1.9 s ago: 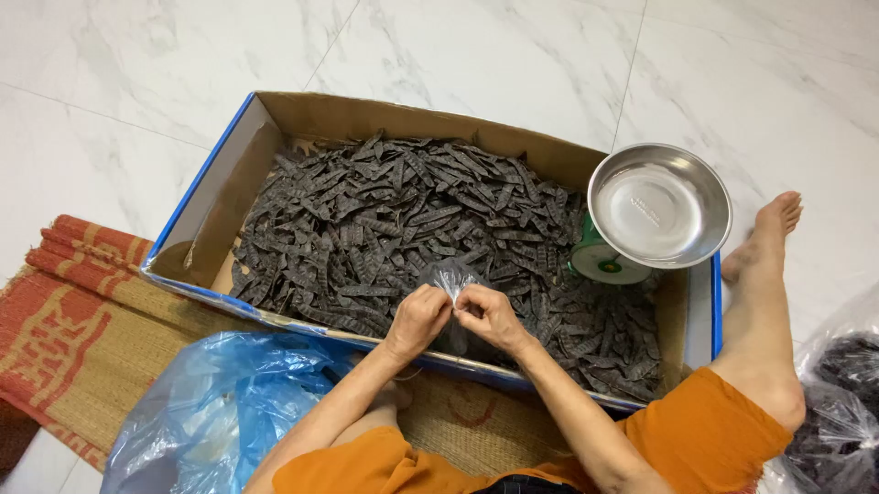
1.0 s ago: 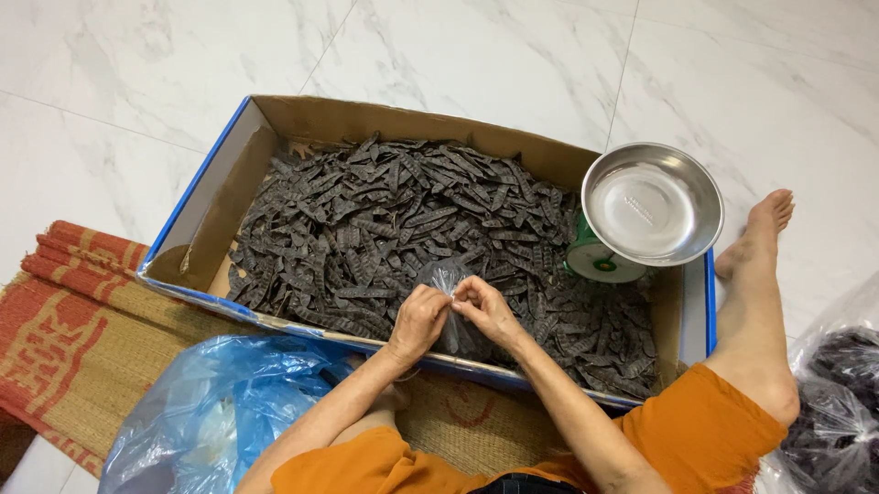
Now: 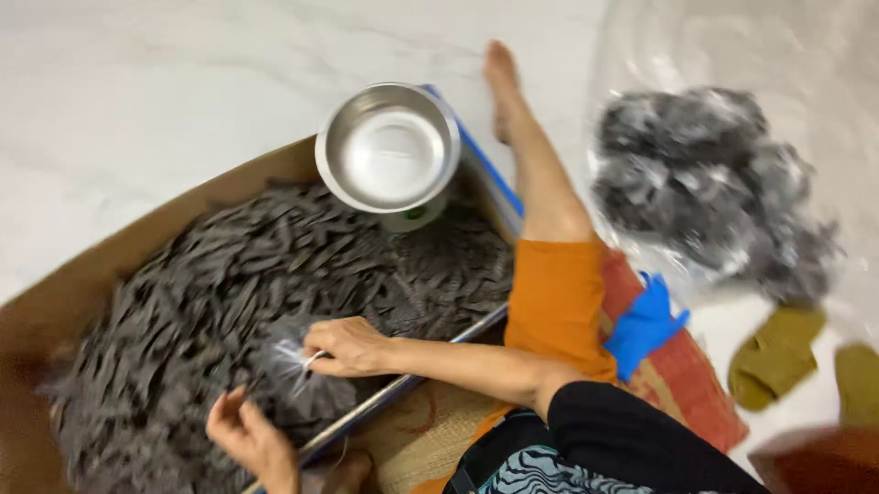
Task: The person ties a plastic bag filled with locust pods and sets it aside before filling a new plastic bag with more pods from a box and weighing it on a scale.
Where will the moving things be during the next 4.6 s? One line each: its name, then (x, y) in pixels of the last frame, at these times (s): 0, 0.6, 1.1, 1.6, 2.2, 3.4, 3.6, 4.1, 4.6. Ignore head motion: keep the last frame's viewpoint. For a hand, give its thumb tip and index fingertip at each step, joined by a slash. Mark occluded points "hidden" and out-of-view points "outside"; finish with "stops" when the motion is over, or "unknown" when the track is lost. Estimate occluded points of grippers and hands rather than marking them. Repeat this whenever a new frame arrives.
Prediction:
tied clear plastic bag full of pods: (302, 368) (655, 155) hidden hidden hidden hidden hidden hidden hidden
open translucent plastic bag: hidden hidden hidden hidden hidden outside outside (266, 383) (276, 345)
left hand: (245, 401)/(225, 396) (262, 404)/(262, 398) (232, 391)/(241, 385) outside outside outside outside (225, 367)/(220, 357) (255, 340)/(251, 335)
right hand: (313, 367)/(314, 355) (689, 152)/(701, 152) (684, 162)/(691, 149) unknown

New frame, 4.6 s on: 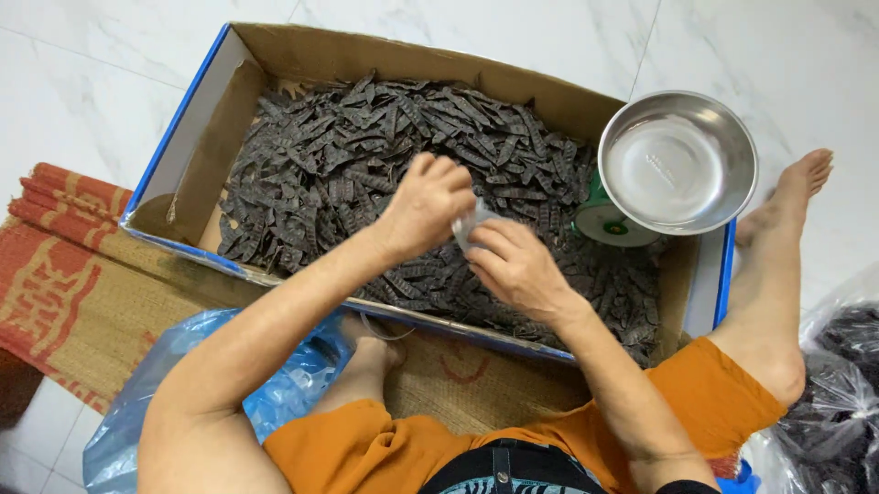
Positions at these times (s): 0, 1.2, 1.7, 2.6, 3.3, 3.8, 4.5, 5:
open translucent plastic bag: (474, 229) (430, 224) (422, 227) (419, 231) (443, 233) (425, 251) (436, 262) (436, 262)
handful of dark locust pods: hidden hidden hidden (502, 172) (481, 160) (427, 237) hidden hidden
left hand: (463, 211)/(466, 206) (379, 224)/(385, 194) (381, 228)/(382, 191) (378, 238)/(383, 202) (404, 240)/(405, 197) (399, 251)/(396, 201) (395, 271)/(391, 213) (395, 272)/(391, 213)
right hand: (477, 269)/(477, 252) (481, 203)/(495, 145) (503, 223)/(493, 193) (505, 194)/(509, 173) (480, 178)/(491, 179) (433, 251)/(438, 231) (494, 207)/(491, 188) (477, 230)/(491, 213)

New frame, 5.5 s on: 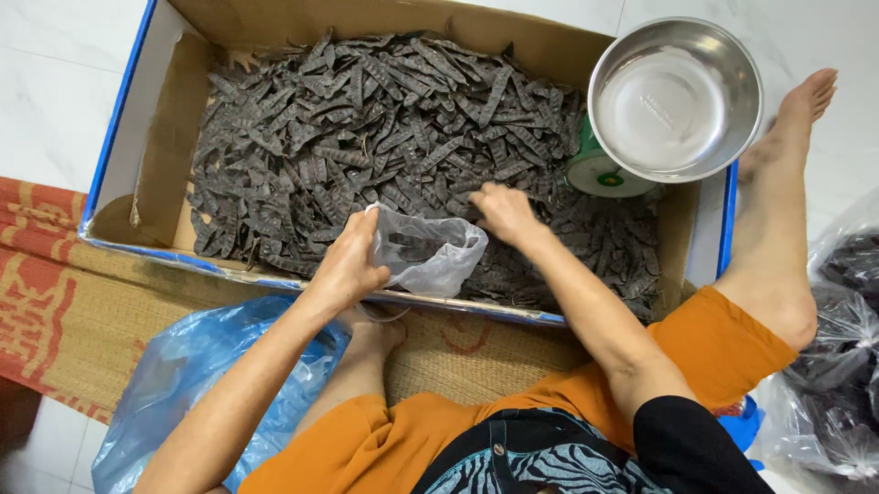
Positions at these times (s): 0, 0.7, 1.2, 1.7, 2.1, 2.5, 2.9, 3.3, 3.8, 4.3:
open translucent plastic bag: (429, 252) (442, 248) (447, 246) (424, 243) (426, 242) (428, 243) (428, 244) (426, 244) (430, 244) (437, 246)
handful of dark locust pods: hidden hidden (541, 137) (422, 242) hidden hidden hidden hidden hidden hidden
left hand: (386, 272)/(373, 208) (412, 262)/(392, 188) (421, 265)/(394, 183) (409, 262)/(374, 182) (397, 260)/(357, 178) (396, 262)/(359, 181) (397, 263)/(359, 180) (396, 263)/(359, 181) (399, 264)/(363, 184) (404, 262)/(370, 180)
right hand: (479, 220)/(476, 196) (498, 202)/(501, 183) (518, 153)/(526, 143) (430, 251)/(432, 227) (502, 205)/(510, 190) (515, 206)/(523, 186) (495, 225)/(502, 192) (517, 192)/(520, 171) (472, 209)/(470, 185) (508, 163)/(513, 155)

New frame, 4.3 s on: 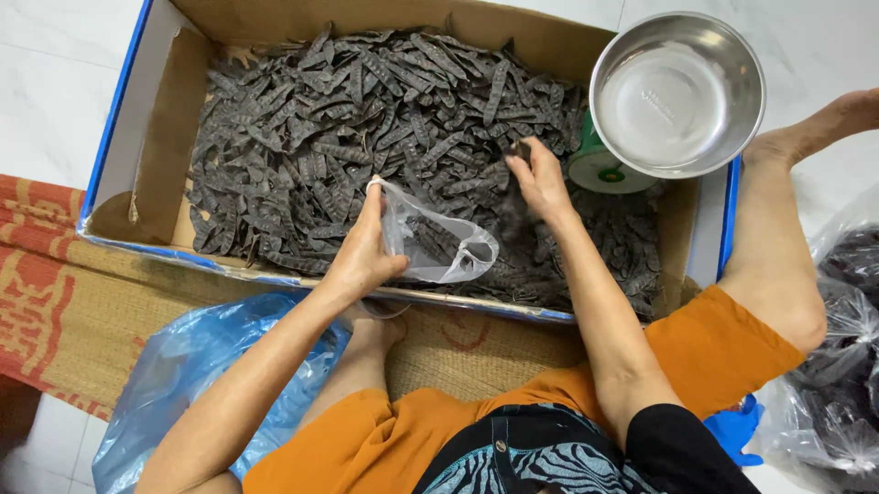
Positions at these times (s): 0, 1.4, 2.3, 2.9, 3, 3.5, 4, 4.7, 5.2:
open translucent plastic bag: (438, 242) (430, 235) (429, 234) (429, 235) (429, 236) (430, 235) (422, 228) (407, 211) (407, 216)
handful of dark locust pods: hidden hidden hidden hidden hidden (450, 199) (422, 227) hidden hidden
left hand: (405, 258)/(371, 175) (401, 255)/(364, 173) (398, 255)/(359, 172) (399, 256)/(363, 174) (401, 258)/(363, 175) (408, 255)/(371, 170) (405, 255)/(369, 171) (384, 239)/(333, 163) (385, 241)/(333, 164)
right hand: (509, 158)/(514, 150) (491, 169)/(501, 150) (519, 162)/(526, 154) (477, 203)/(485, 179) (487, 198)/(492, 178) (444, 205)/(450, 197) (432, 253)/(432, 212) (492, 245)/(493, 201) (512, 199)/(519, 191)

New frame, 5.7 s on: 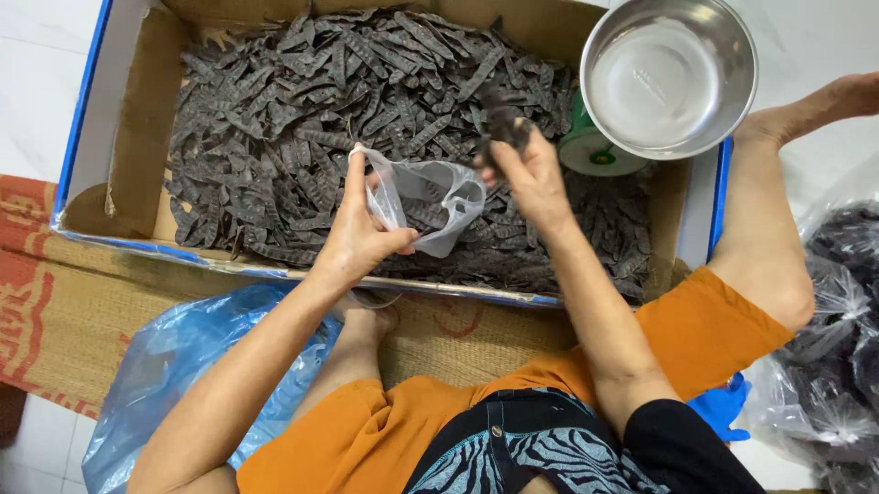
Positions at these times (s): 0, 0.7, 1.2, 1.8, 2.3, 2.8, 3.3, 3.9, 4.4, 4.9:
open translucent plastic bag: (423, 203) (406, 204) (408, 206) (408, 206) (407, 206) (407, 208) (408, 210) (412, 207) (394, 215) (401, 208)
handful of dark locust pods: hidden hidden hidden hidden hidden hidden hidden (506, 125) (393, 193) hidden
left hand: (410, 235)/(351, 149) (383, 234)/(325, 157) (385, 234)/(326, 157) (386, 237)/(330, 158) (384, 236)/(327, 158) (386, 238)/(330, 158) (387, 239)/(332, 159) (394, 240)/(342, 159) (386, 239)/(329, 159) (379, 236)/(327, 151)
right hand: (496, 150)/(492, 142) (524, 186)/(525, 172) (518, 177)/(522, 165) (497, 200)/(489, 185) (509, 177)/(514, 158) (511, 188)/(531, 168) (499, 187)/(512, 174) (489, 138)/(487, 134) (400, 210)/(400, 194) (436, 192)/(436, 179)

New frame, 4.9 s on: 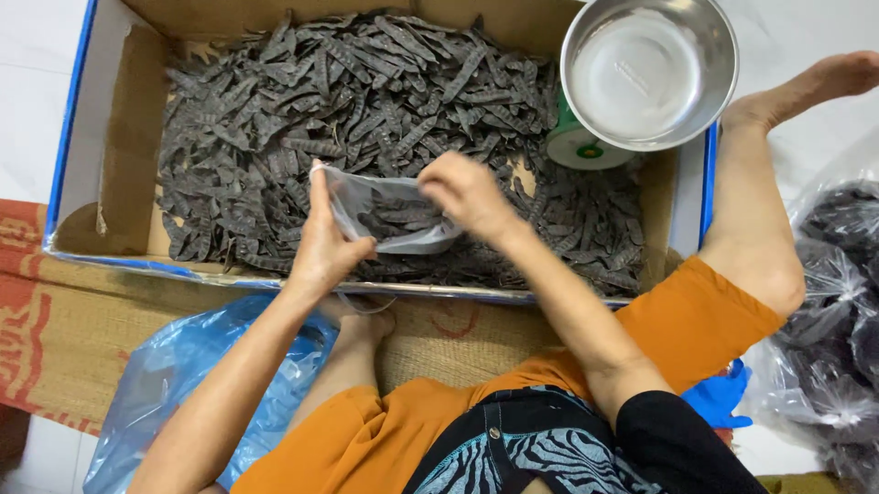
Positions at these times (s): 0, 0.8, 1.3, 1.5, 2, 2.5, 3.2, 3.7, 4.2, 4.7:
open translucent plastic bag: (393, 211) (390, 208) (392, 208) (391, 210) (396, 210) (380, 215) (391, 213) (410, 223) (419, 223) (420, 219)
handful of dark locust pods: hidden hidden hidden (513, 159) (474, 122) (369, 220) hidden hidden hidden hidden
left hand: (371, 240)/(315, 157) (368, 238)/(309, 160) (369, 241)/(310, 162) (369, 242)/(309, 164) (375, 244)/(311, 164) (370, 246)/(310, 165) (366, 243)/(319, 162) (360, 208)/(354, 192) (357, 208)/(363, 189) (360, 216)/(366, 193)
right hand: (427, 193)/(427, 180) (485, 202)/(492, 170) (495, 190)/(500, 177) (504, 170)/(509, 159) (460, 138)/(459, 122) (383, 237)/(371, 199) (435, 232)/(456, 208) (465, 256)/(468, 247) (523, 207)/(550, 203) (524, 193)/(539, 185)

